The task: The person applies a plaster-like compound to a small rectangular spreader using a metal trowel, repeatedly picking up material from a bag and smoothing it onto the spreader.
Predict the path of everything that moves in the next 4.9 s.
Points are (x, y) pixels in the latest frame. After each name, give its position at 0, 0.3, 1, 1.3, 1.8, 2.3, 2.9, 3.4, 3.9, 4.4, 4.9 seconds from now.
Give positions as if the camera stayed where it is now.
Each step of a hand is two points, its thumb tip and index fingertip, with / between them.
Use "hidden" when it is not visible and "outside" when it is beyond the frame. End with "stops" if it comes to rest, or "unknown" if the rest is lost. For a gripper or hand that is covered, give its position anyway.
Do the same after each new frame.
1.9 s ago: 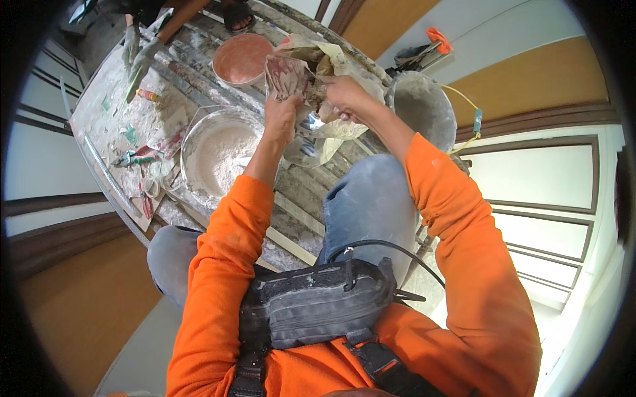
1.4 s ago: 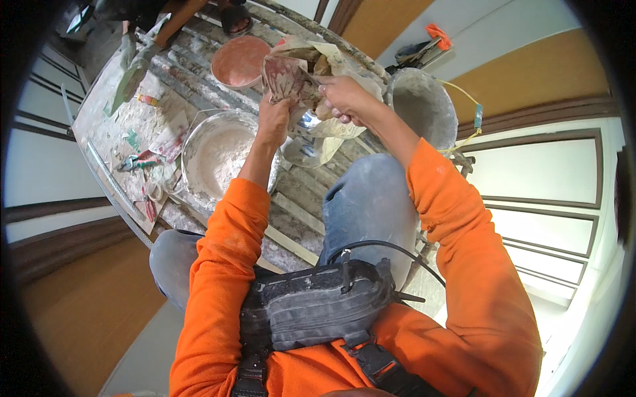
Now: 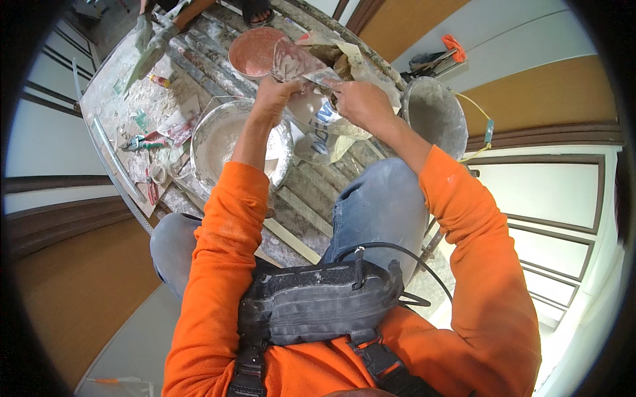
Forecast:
small pink plastic spreader: (294, 63) (301, 67) (317, 86) (321, 87) (314, 79) (318, 88) (315, 88) (319, 85) (320, 85) (314, 86) (321, 90)
metal putty knife: (322, 80) (320, 86) (318, 96) (320, 95) (329, 93) (333, 86) (338, 87) (350, 73) (324, 97) (318, 101) (325, 83)
left hand: (302, 85)/(303, 78) (309, 90)/(311, 82) (323, 100)/(327, 92) (325, 102)/(329, 95) (320, 90)/(320, 83) (316, 98)/(319, 85) (310, 100)/(312, 85) (312, 97)/(311, 81) (321, 100)/(320, 85) stops
right hand: (345, 99)/(328, 87) (346, 105)/(331, 92) (339, 104)/(327, 96) (339, 104)/(332, 101) (345, 104)/(340, 98) (343, 106)/(338, 98) (346, 102)/(344, 109) (356, 90)/(351, 84) (342, 104)/(329, 98) (337, 104)/(328, 99) (337, 97)/(325, 88)

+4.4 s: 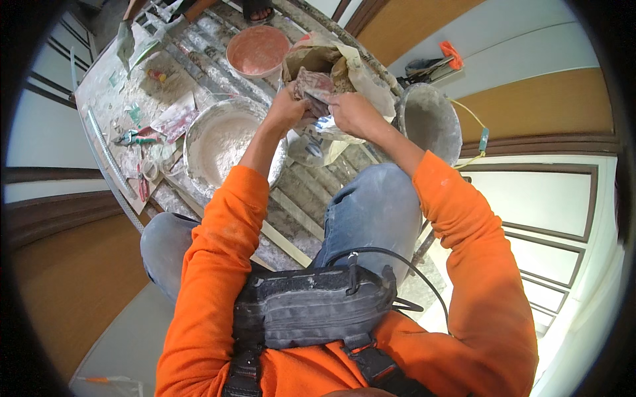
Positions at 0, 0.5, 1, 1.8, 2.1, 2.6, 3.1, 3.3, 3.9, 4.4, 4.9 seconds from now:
small pink plastic spreader: (314, 86) (321, 91) (306, 67) (320, 62) (326, 69) (333, 79) (178, 102) (134, 119) (179, 170) (183, 174) (183, 174)
metal putty knife: (317, 101) (325, 84) (362, 78) (354, 74) (346, 90) (367, 78) (376, 80) (377, 80) (305, 108) (310, 104) (327, 106)
left hand: (318, 102)/(320, 87) (319, 101)/(324, 88) (309, 87)/(308, 72) (315, 81)/(315, 71) (317, 87)/(319, 74) (308, 82)/(321, 69) (166, 35)/(165, 36) (132, 123)/(134, 122) (175, 175)/(166, 176) (169, 155)/(163, 167) (187, 152)/(171, 144)
right hand: (336, 105)/(328, 100) (337, 98)/(325, 88) (373, 96)/(376, 89) (366, 94)/(370, 84) (363, 101)/(362, 93) (373, 87)/(368, 76) (386, 105)/(387, 93) (394, 98)/(395, 91) (333, 123)/(334, 107) (338, 122)/(340, 106) (357, 125)/(357, 109)

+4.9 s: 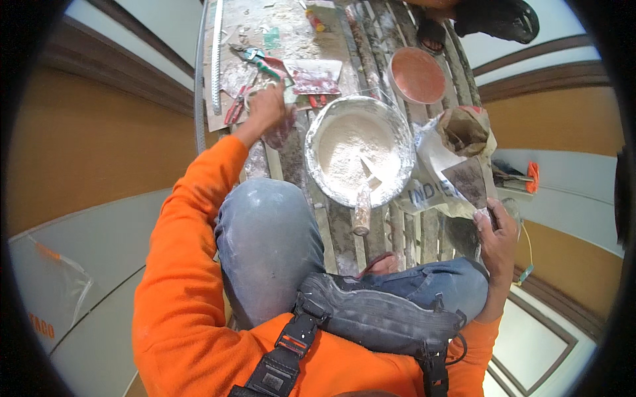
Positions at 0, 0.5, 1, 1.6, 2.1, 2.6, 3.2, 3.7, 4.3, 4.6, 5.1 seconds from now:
small pink plastic spreader: (279, 130) (278, 130) (245, 77) (237, 76) stops
metal putty knife: (468, 183) (455, 165) (467, 164) (481, 168) (495, 158) (480, 174) (460, 162) (455, 161) (458, 152) (462, 151) (455, 154)
wide rectangular red-and-white spreader: (314, 76) (314, 76) (314, 76) (309, 74) (396, 34) (476, 156) (462, 148) (452, 151) (455, 147) (455, 155) (452, 153)
left hand: (293, 110)/(282, 92) (285, 127)/(284, 107) (234, 70)/(222, 62) (299, 83)/(294, 87) (387, 57)/(389, 53) (468, 177)/(468, 167) (455, 168)/(458, 163) (455, 164)/(456, 158) (447, 165)/(453, 159) (449, 169)/(453, 162) (449, 166)/(453, 154)
right hand: (480, 215)/(485, 201) (472, 199)/(475, 186) (476, 198)/(479, 186) (484, 205)/(484, 190) (493, 180)/(499, 148) (481, 204)/(479, 183) (469, 178)/(461, 162) (462, 176)/(457, 161) (467, 168)/(459, 150) (469, 164)/(464, 146) (467, 171)/(460, 156)

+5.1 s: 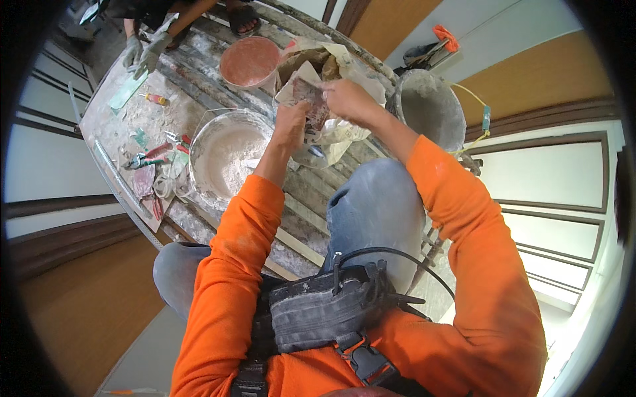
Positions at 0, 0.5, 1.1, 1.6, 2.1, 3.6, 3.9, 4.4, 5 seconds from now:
metal putty knife: (309, 90) (303, 86) (321, 69) (335, 89) (311, 77) (299, 83) (301, 80) (298, 84) (315, 90)
wide rectangular red-and-white spreader: (302, 93) (296, 91) (301, 93) (298, 95) (297, 89) (295, 96) (299, 102) stops
left hand: (313, 104)/(312, 90) (309, 104)/(309, 90) (308, 106)/(311, 88) (258, 81)/(294, 77) (291, 90)/(294, 82) (295, 99)/(305, 78) (300, 103)/(307, 81) (293, 100)/(299, 84) (296, 96)/(301, 88)
right hand: (329, 92)/(317, 87) (325, 90)/(310, 81) (332, 80)/(324, 75) (328, 95)/(328, 88) (328, 93)/(321, 84) (319, 93)/(309, 87) (317, 92)/(312, 91) (320, 95)/(310, 89) (330, 105)/(328, 101)

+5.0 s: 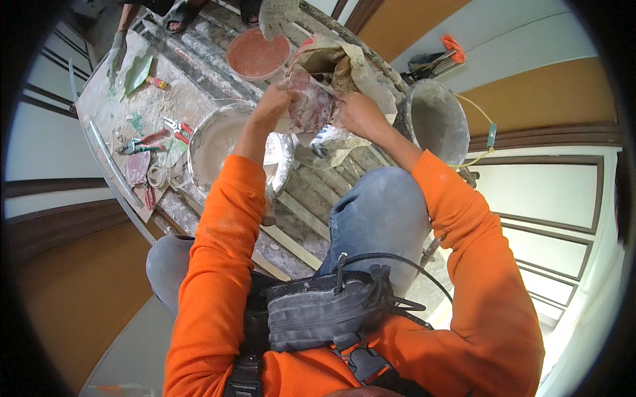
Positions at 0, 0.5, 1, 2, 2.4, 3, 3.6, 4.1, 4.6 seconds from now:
metal putty knife: (326, 91) (322, 87) (333, 79) (336, 61) (319, 84) (325, 99) (332, 97) (330, 94) (348, 68)
wide rectangular red-and-white spreader: (307, 104) (317, 108) (323, 109) (301, 93) (293, 90) (299, 93) (301, 94) (297, 96) (308, 87)
left hand: (307, 96)/(312, 87) (313, 99)/(321, 85) (321, 100)/(330, 82) (274, 81)/(287, 85) (284, 89)/(287, 85) (311, 103)/(315, 102) (307, 98)/(309, 95) (306, 101)/(307, 98) (313, 97)/(318, 90)
right hand: (340, 108)/(337, 104) (334, 97)/(335, 97) (340, 88)/(336, 85) (337, 82)/(345, 89) (333, 92)/(325, 84) (345, 109)/(332, 100) (343, 113)/(332, 98) (341, 98)/(331, 95) (339, 78)/(344, 85)

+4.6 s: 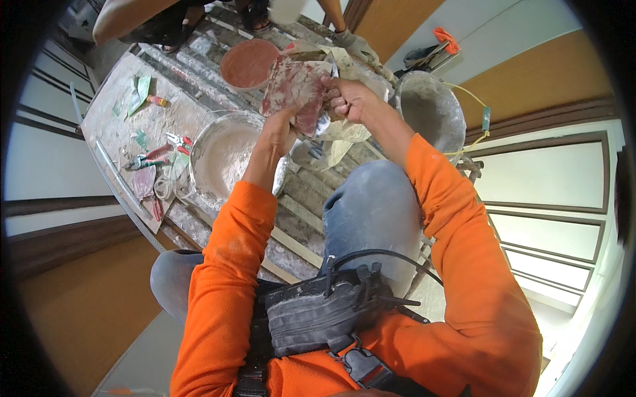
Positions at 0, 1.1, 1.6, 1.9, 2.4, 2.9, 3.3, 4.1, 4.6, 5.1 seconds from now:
metal putty knife: (333, 68) (324, 120) (332, 72) (318, 82) (327, 83) (305, 81) (311, 74) (314, 73) (310, 77) (302, 81)
wide rectangular red-and-white spreader: (296, 91) (289, 83) (291, 82) (298, 76) (309, 91) (304, 90) (312, 95) (315, 103) (308, 104) (306, 104)
left hand: (301, 100)/(306, 93) (285, 77)/(286, 68) (284, 77)/(281, 69) (285, 71)/(289, 66) (302, 88)/(303, 82) (308, 93)/(308, 82) (313, 94)/(315, 85) (303, 98)/(309, 70) (295, 86)/(299, 62) (298, 89)/(297, 62)
right hand: (326, 79)/(330, 85) (340, 126)/(337, 124) (354, 91)/(344, 85) (337, 100)/(326, 89) (336, 93)/(331, 91) (326, 91)/(315, 83) (328, 80)/(318, 75) (323, 81)/(317, 75) (330, 89)/(319, 78) (321, 87)/(313, 81)

